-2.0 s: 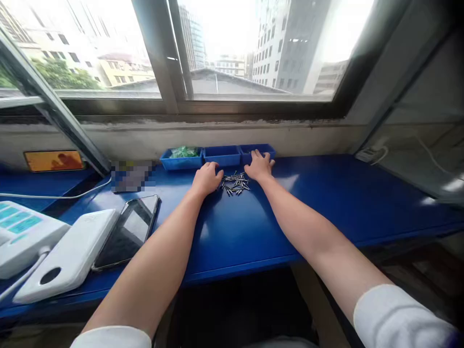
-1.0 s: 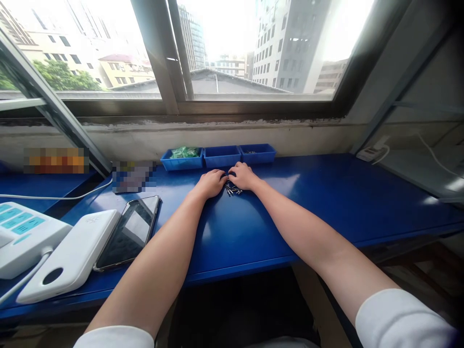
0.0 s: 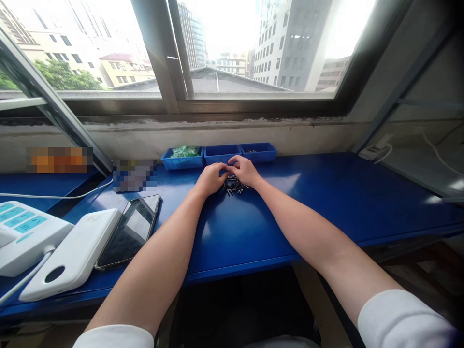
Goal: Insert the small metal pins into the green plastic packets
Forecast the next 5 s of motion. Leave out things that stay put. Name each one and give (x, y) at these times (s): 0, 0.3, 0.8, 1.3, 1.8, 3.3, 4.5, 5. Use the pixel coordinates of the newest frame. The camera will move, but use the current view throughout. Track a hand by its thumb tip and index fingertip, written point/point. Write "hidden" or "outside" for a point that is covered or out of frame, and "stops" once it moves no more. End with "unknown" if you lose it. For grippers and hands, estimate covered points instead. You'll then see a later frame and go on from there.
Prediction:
left hand: (229, 173)/(231, 169) (229, 171)/(231, 173) (227, 168)/(227, 169) (224, 166)/(224, 169) (221, 168)/(218, 164) (228, 176)/(226, 174) (225, 166)/(227, 170) (221, 167)/(220, 165)
right hand: (226, 168)/(228, 164) (225, 166)/(228, 167) (227, 162)/(229, 170) (227, 166)/(225, 163) (228, 168)/(231, 151) (228, 172)/(228, 174) (229, 159)/(228, 165) (246, 158)/(250, 147)

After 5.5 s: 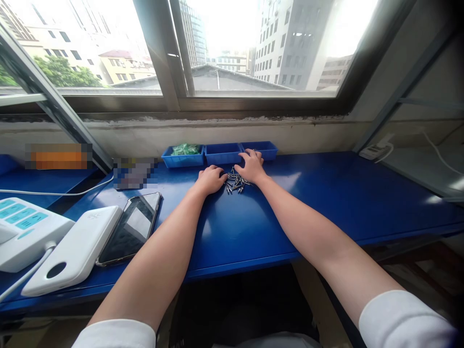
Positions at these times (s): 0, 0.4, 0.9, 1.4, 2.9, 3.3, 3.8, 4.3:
left hand: (227, 173)/(225, 172) (227, 173)/(226, 173) (225, 172)/(226, 174) (228, 169)/(230, 167) (223, 166)/(221, 160) (224, 168)/(222, 163) (226, 171)/(223, 166) (228, 174)/(225, 171)
right hand: (235, 165)/(239, 155) (228, 176)/(227, 175) (230, 176)/(231, 176) (229, 165)/(228, 168) (245, 158)/(246, 149) (247, 160)/(251, 147) (241, 157)/(245, 143) (222, 160)/(224, 157)

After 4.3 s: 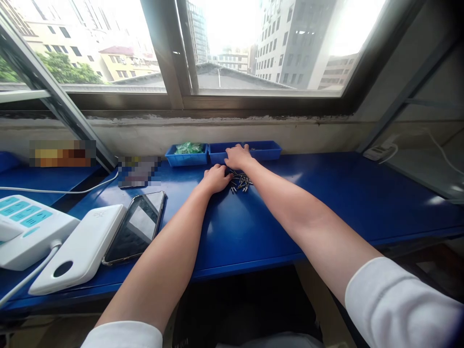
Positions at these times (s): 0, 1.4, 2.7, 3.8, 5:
left hand: (233, 174)/(229, 170) (233, 173)/(231, 169) (229, 168)/(222, 163) (233, 174)/(225, 169) (232, 170)/(229, 165)
right hand: (226, 160)/(227, 156) (234, 167)/(235, 171) (242, 156)/(247, 146) (242, 162)/(247, 151) (233, 167)/(233, 169)

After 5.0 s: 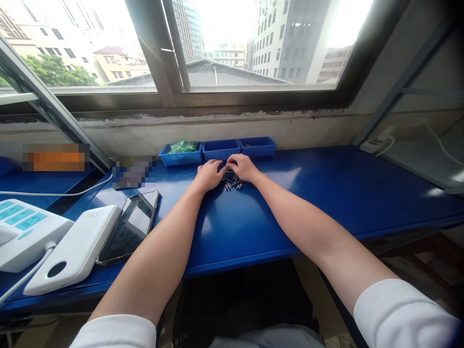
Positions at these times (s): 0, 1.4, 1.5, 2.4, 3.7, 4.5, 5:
left hand: (226, 167)/(224, 162) (221, 159)/(221, 161) (219, 159)/(218, 159) (222, 167)/(223, 170) (225, 163)/(228, 163) (221, 162)/(217, 154) (222, 167)/(219, 161)
right hand: (227, 164)/(227, 166) (225, 157)/(222, 156) (226, 157)/(225, 151) (228, 167)/(228, 162) (226, 157)/(230, 169) (246, 151)/(245, 146) (246, 159)/(247, 150)

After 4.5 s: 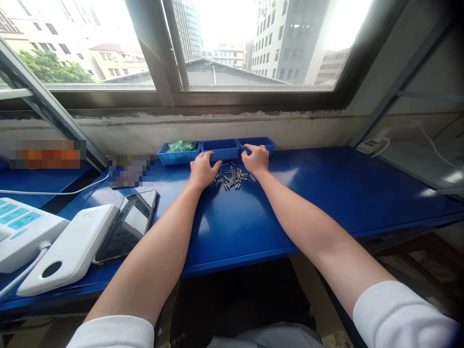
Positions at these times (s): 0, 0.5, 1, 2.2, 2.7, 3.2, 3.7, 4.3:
small metal pin: hidden hidden hidden hidden (220, 159) (223, 147) hidden hidden
left hand: (220, 161)/(215, 154) (221, 167)/(218, 161) (223, 169)/(220, 166) (225, 163)/(228, 160) (218, 158)/(220, 160) (214, 156)/(212, 152) (218, 165)/(216, 161) (221, 167)/(219, 166)
right hand: (245, 151)/(244, 146) (245, 158)/(246, 150) (237, 161)/(239, 150) (223, 157)/(225, 157) (224, 158)/(223, 155) (226, 153)/(224, 147) (225, 154)/(225, 150) (226, 157)/(225, 154)

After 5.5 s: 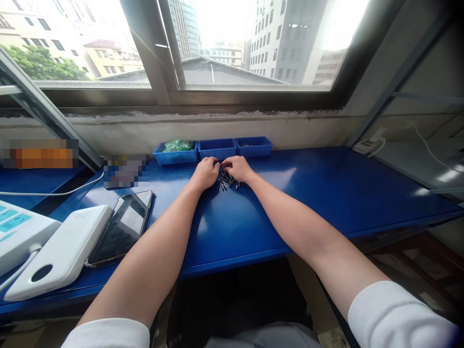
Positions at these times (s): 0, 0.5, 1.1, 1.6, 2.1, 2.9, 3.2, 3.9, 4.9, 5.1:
blue plastic bin with metal pins: (254, 146) (254, 146) (254, 146) (254, 146) (254, 146) (254, 146) (254, 146) (259, 146) (218, 159) (226, 166)
right hand: (225, 169)/(219, 166) (220, 161)/(222, 153) (220, 159)/(223, 160) (219, 160)/(218, 157) (235, 158)/(241, 142) (239, 159)/(245, 145) (242, 159)/(244, 146) (248, 147)/(245, 146) (210, 168)/(212, 165) (232, 142)/(234, 136)

